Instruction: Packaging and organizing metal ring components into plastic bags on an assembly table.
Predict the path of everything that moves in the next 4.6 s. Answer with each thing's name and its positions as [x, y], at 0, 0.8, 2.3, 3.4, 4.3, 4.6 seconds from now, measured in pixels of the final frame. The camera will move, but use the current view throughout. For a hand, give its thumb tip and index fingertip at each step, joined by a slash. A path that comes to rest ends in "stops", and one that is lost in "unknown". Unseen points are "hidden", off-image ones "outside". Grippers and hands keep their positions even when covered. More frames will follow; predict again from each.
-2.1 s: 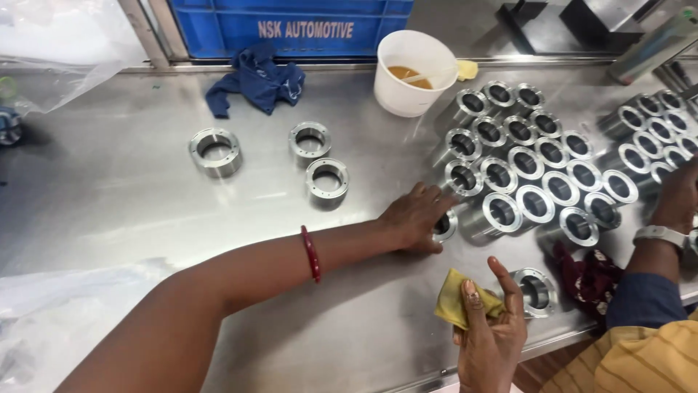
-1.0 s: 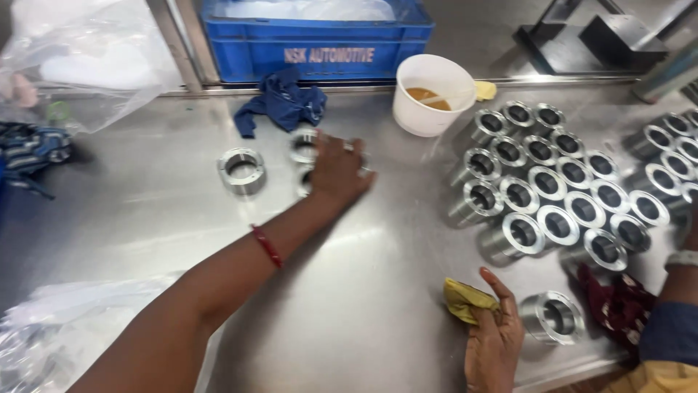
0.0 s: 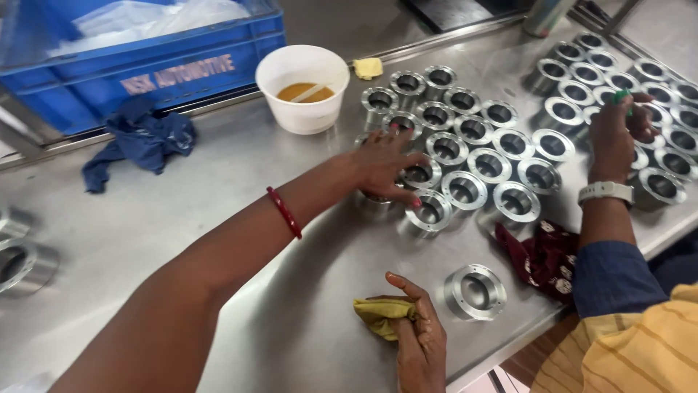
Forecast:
yellow wiping cloth: [382, 314] [382, 353] outside [225, 373] [329, 372] [348, 349]
steel ring: [374, 194] [310, 243] outside outside stops
steel ring: [371, 147] [291, 186] hidden [238, 364] [175, 311] [175, 311]
steel ring: [428, 213] [358, 244] [257, 323] [257, 323] outside [206, 366]
steel ring: [401, 127] [324, 170] [212, 245] stops
steel ring: [420, 172] [352, 202] [237, 282] stops
left hand: [413, 199]/[426, 155] [340, 243]/[337, 206] outside/[172, 362] outside/[244, 344] outside/[283, 361] [274, 369]/[290, 312]
right hand: [400, 315]/[391, 278] [398, 344]/[421, 291] outside/[189, 323] [248, 385]/[250, 316] [319, 377]/[324, 312] [348, 351]/[355, 300]

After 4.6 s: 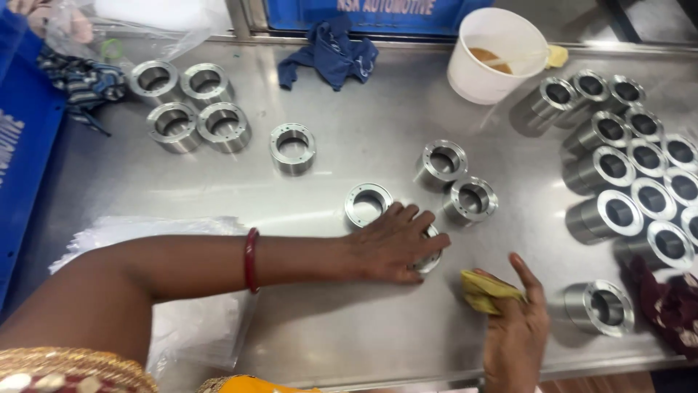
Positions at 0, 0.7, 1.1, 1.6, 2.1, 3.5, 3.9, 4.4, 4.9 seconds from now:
yellow wiping cloth: [487, 291] [493, 300] [478, 288] [438, 284] [519, 286] [487, 299] [485, 287] [444, 253] [513, 31]
steel ring: [292, 147] [261, 102] [214, 46] stops
steel ring: [369, 207] [240, 139] [229, 143] stops
steel ring: [425, 251] [310, 84] [230, 96] stops
steel ring: [442, 164] [442, 164] [442, 164] [429, 253] [367, 173] [282, 80] [258, 59] stops
steel ring: [471, 201] [471, 201] [471, 201] [471, 201] [471, 201] [309, 105] [226, 104] stops
steel ring: [599, 308] [599, 308] [599, 308] [599, 308] [599, 308] [532, 249] [411, 249] [417, 235] [319, 98]
left hand: [421, 284]/[444, 243] [331, 103]/[313, 73] [404, 171]/[442, 125] [442, 263]/[429, 234] [382, 194]/[395, 165] [346, 144]/[346, 123] [421, 271]/[421, 240] [412, 268]/[430, 217] [340, 135]/[332, 94]
right hand: [491, 292]/[504, 254] [494, 307]/[514, 273] [496, 275]/[501, 259] [435, 274]/[447, 221] [522, 283]/[516, 260] [507, 292]/[517, 257] [485, 296]/[516, 247] [455, 250]/[444, 203] [507, 35]/[508, 16]

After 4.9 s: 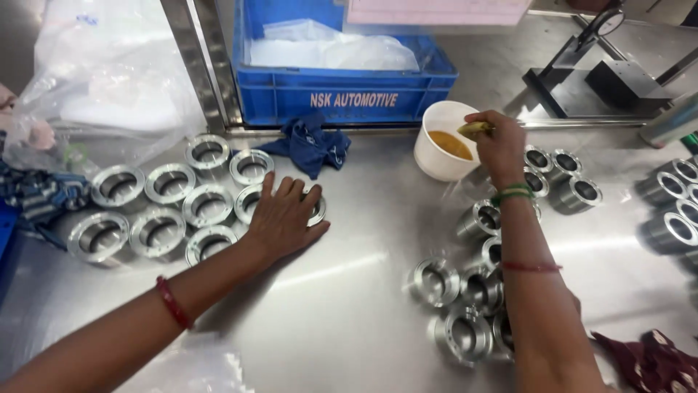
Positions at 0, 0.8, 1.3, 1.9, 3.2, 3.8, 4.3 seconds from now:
yellow wiping cloth: [474, 129] [504, 144] [432, 355] outside outside [486, 392] outside
steel ring: [309, 206] [269, 192] stops
steel ring: [434, 283] [413, 297] [390, 344] [352, 347] [297, 270] [285, 214] [292, 214]
steel ring: [462, 334] [462, 334] [462, 334] [462, 334] [353, 296] [305, 181] [311, 177]
steel ring: hidden hidden hidden [422, 258] [422, 258] [422, 258] [381, 315]
left hand: [327, 228]/[317, 190] [397, 325]/[434, 266] [409, 316]/[391, 318] [347, 374]/[367, 322] [363, 322]/[369, 276] [353, 190]/[355, 178] [383, 333]/[395, 286]
right hand: [470, 132]/[468, 117] [512, 151]/[514, 125] [431, 350]/[438, 301] outside/[463, 376] outside/[466, 359] outside/[481, 358] outside/[479, 359]

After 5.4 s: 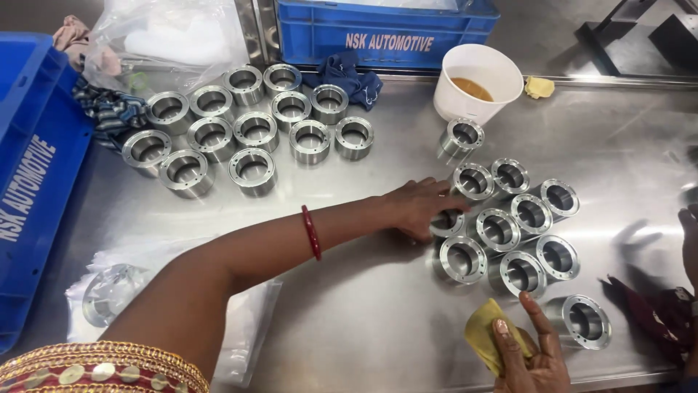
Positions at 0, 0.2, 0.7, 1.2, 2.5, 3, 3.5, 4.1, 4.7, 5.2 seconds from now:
yellow wiping cloth: [493, 334] [479, 321] [427, 312] [469, 344] [406, 292] [457, 315] [473, 335] [465, 348] [619, 306] [485, 316]
steel ring: [445, 221] [426, 258] [419, 287] [269, 187] stops
steel ring: [461, 260] [461, 260] [461, 260] [478, 270] [382, 279] [364, 211] [310, 181] [326, 180] stops
steel ring: [461, 139] [461, 139] [461, 139] [461, 139] [461, 139] [461, 139] [461, 139] [464, 138] [385, 197] [371, 242]
steel ring: [472, 182] [472, 182] [472, 182] [472, 182] [472, 182] [472, 182] [472, 182] [462, 182] [402, 254] [397, 302]
steel ring: [509, 177] [509, 177] [509, 177] [509, 177] [509, 177] [509, 177] [509, 177] [514, 181] [428, 229] [431, 262]
left hand: [425, 242]/[461, 210] [432, 280]/[428, 246] [401, 313]/[413, 264] [462, 305]/[492, 250] [385, 306]/[402, 250] [375, 236]/[381, 189] [358, 191]/[372, 159] [507, 207]/[509, 177] [409, 265]/[418, 220] [358, 270]/[394, 230]
right hand: [502, 329]/[527, 299] [477, 330]/[503, 288] [439, 314]/[443, 261] [475, 335]/[480, 296] [411, 295]/[418, 243] [468, 327]/[481, 285] [480, 353]/[497, 315] [487, 368]/[496, 343] [633, 336]/[665, 308] [499, 319]/[527, 287]

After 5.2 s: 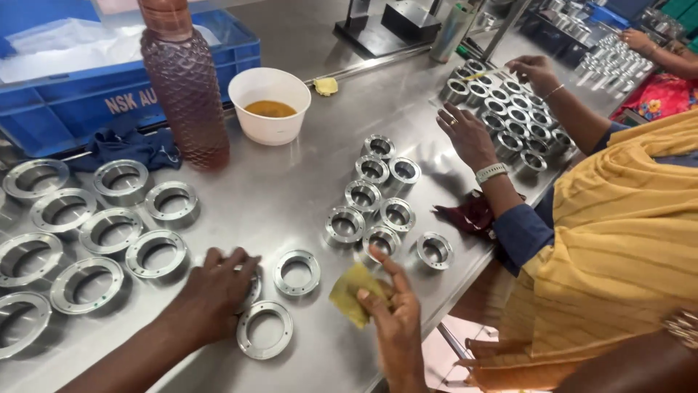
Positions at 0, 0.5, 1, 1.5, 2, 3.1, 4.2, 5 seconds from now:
yellow wiping cloth: [357, 293] [268, 353] [342, 315] [400, 298] [287, 359] [322, 316] [391, 307] [414, 311]
steel ring: [242, 286] [247, 346] [241, 330] [169, 244] stops
steel ring: [265, 329] [265, 329] [265, 329] [280, 334] [281, 382] [170, 285] stops
steel ring: [297, 274] [297, 274] [297, 274] [297, 274] [297, 274] [330, 318] [181, 191] [181, 191]
steel ring: [345, 226] [345, 226] [345, 226] [345, 226] [345, 226] [345, 226] [335, 278] [224, 194]
left hand: [242, 318]/[261, 261] [249, 326]/[243, 327] [274, 341]/[277, 285] [287, 343]/[305, 268] [316, 371]/[310, 326] [344, 337]/[329, 296] [361, 295]/[353, 263] [328, 234]/[347, 197]
right hand: [365, 289]/[375, 251] [271, 355]/[248, 290] [354, 314]/[343, 270] [407, 303]/[394, 269] [315, 372]/[293, 301] [351, 337]/[335, 271] [400, 314]/[410, 271] [410, 304]/[421, 272]

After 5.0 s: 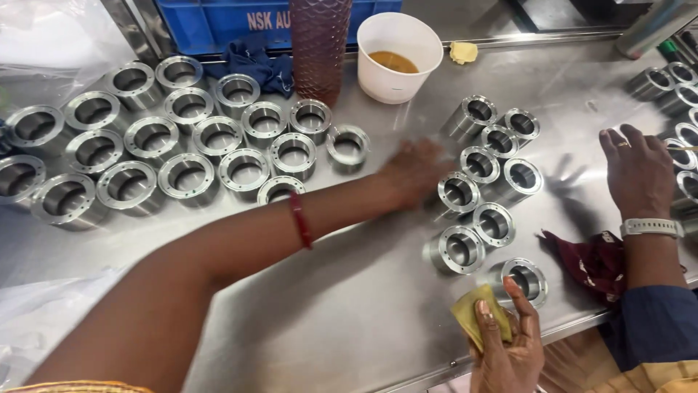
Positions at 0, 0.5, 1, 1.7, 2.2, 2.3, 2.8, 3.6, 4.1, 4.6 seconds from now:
yellow wiping cloth: [480, 317] [404, 289] [442, 209] [385, 59] [439, 51] [455, 64] [548, 270] [436, 302] [473, 315] [469, 312]
steel ring: [457, 194] [399, 262] [361, 205] [326, 155] [328, 164] stops
steel ring: [459, 250] [459, 250] [459, 250] [459, 250] [459, 250] [459, 250] [453, 258] [365, 299] [181, 227] [181, 227]
steel ring: [493, 225] [493, 225] [493, 225] [493, 225] [493, 225] [493, 225] [493, 225] [493, 225] [493, 225] [450, 303]
left hand: [414, 205]/[448, 176] [421, 258]/[404, 237] [366, 236]/[386, 199] [327, 192]/[346, 153] [351, 240]/[367, 227] [371, 263]/[390, 244] [451, 288]/[465, 229] [364, 323]/[388, 283] [381, 254]/[408, 225] [471, 293]/[449, 257]
right hand: [480, 309]/[503, 281] [420, 301]/[444, 246] [450, 212]/[439, 172] [390, 64]/[386, 51] [445, 62]/[447, 34] [458, 83]/[469, 53] [560, 267]/[558, 242] [445, 310]/[445, 263] [489, 306]/[495, 283] [472, 324]/[492, 280]

